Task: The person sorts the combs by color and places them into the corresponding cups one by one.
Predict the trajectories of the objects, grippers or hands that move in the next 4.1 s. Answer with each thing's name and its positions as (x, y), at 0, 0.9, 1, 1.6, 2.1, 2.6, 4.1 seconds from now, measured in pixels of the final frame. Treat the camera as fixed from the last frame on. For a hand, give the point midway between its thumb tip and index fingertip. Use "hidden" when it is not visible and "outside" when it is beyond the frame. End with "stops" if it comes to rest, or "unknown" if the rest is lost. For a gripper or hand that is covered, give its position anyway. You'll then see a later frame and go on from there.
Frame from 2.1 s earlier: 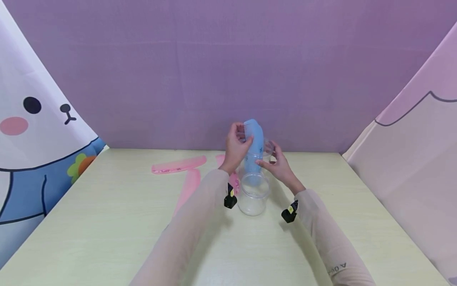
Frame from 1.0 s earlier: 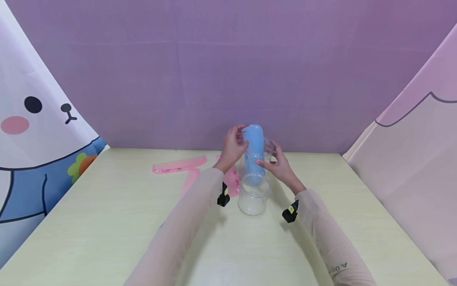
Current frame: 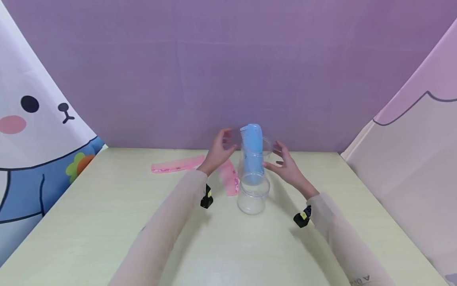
left hand: (233, 138) (228, 156) (228, 158) (230, 165) (232, 168) (232, 168) (227, 168)
right hand: (270, 152) (265, 176) (262, 179) (258, 185) stops

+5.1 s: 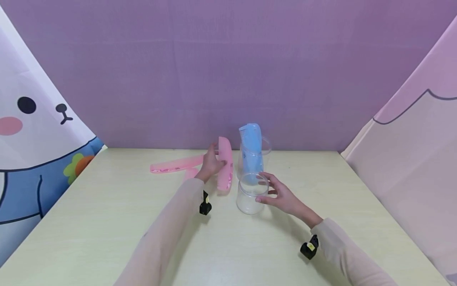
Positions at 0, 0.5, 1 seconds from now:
pink comb: (226, 164) (227, 156) (225, 146)
left hand: (219, 152) (220, 146) (219, 138)

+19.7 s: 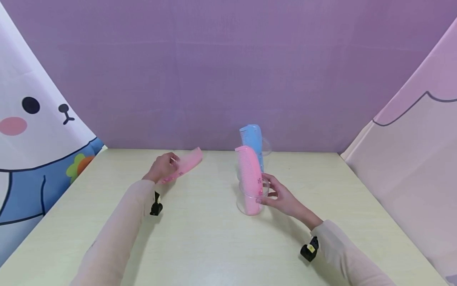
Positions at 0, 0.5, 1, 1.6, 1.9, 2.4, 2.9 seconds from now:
pink comb: (182, 166) (186, 161) (189, 152) (198, 144) (205, 141) (218, 136) (233, 142)
left hand: (176, 164) (179, 157) (183, 150) (190, 145) (198, 143) (211, 140) (227, 145)

